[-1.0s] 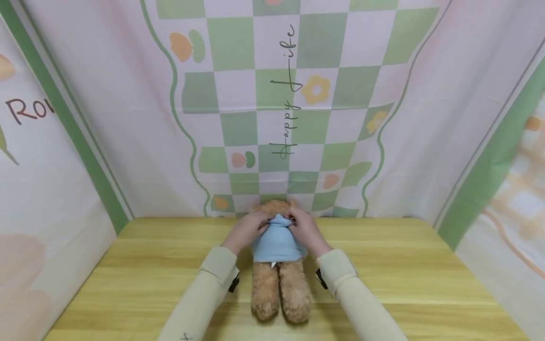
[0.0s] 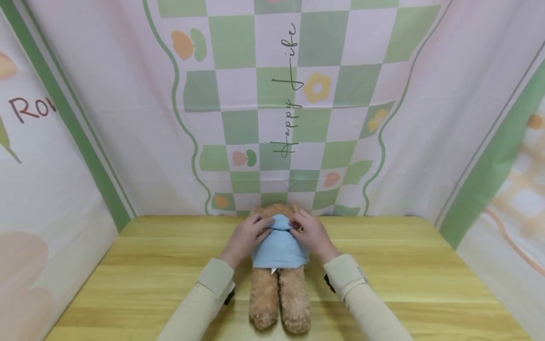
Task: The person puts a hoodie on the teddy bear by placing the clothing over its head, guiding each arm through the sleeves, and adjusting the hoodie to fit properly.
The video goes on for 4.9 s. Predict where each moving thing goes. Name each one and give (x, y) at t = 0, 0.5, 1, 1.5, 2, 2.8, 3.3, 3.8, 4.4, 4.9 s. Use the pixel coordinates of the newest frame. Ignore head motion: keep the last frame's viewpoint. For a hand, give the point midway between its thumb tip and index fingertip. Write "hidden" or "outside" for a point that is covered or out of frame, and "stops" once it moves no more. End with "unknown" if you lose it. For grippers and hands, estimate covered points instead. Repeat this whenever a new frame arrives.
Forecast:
brown teddy bear: (280, 266) (277, 267) (273, 266) (270, 265) (269, 263) (283, 261) (293, 262) (281, 262) (277, 257) (280, 253)
small light blue hoodie: (279, 243) (276, 245) (273, 244) (272, 243) (271, 239) (277, 238) (283, 239) (270, 237) (275, 237) (276, 233)
left hand: (284, 226) (281, 230) (274, 231) (280, 239) (279, 241) (286, 238) (287, 246) (269, 230) (276, 241) (279, 242)
right hand: (302, 227) (295, 232) (300, 245) (298, 246) (294, 242) (301, 235) (298, 235) (285, 236) (301, 254) (306, 244)

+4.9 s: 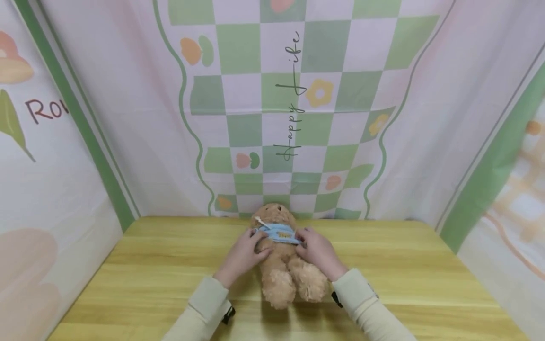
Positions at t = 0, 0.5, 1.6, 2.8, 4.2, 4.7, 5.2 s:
left hand: (282, 243) (276, 243) (278, 248) (305, 254) (307, 242) (305, 244) (306, 248)
right hand: (308, 245) (300, 240) (306, 242) (319, 241) (314, 235) (318, 236) (317, 247)

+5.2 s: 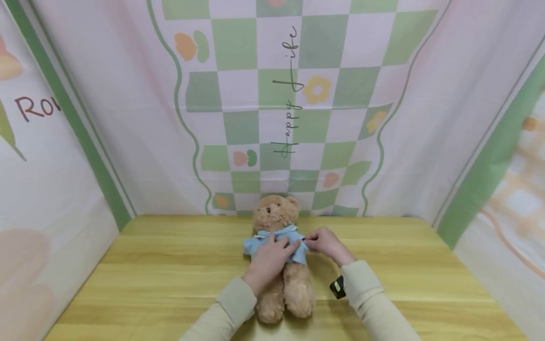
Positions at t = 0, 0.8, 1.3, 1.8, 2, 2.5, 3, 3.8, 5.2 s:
left hand: (304, 246) (299, 251) (298, 251) (296, 251) (294, 250) (298, 246) (302, 248) (305, 249) (264, 236)
right hand: (316, 245) (323, 239) (318, 244) (324, 234) (319, 233) (319, 237) (323, 231) (329, 229) (298, 232)

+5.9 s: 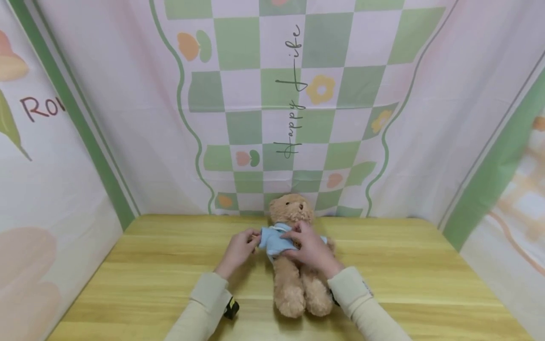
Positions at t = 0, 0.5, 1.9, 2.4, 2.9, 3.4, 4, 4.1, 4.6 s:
left hand: (273, 237) (277, 240) (276, 242) (271, 239) (266, 233) (265, 232) (259, 229) (260, 228) (268, 230)
right hand: (292, 245) (297, 243) (297, 246) (292, 245) (293, 246) (294, 247) (294, 249) (293, 247) (306, 245)

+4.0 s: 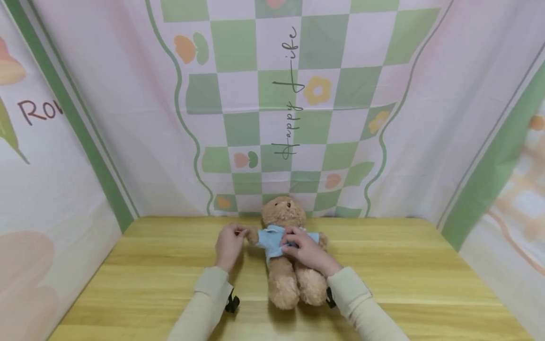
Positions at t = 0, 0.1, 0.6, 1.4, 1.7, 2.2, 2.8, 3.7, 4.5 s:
left hand: (258, 231) (259, 229) (266, 232) (259, 229) (266, 229) (265, 231) (263, 231) (268, 222) (275, 226)
right hand: (292, 250) (291, 248) (304, 246) (321, 232) (318, 237) (319, 236) (319, 232) (322, 218) (322, 240)

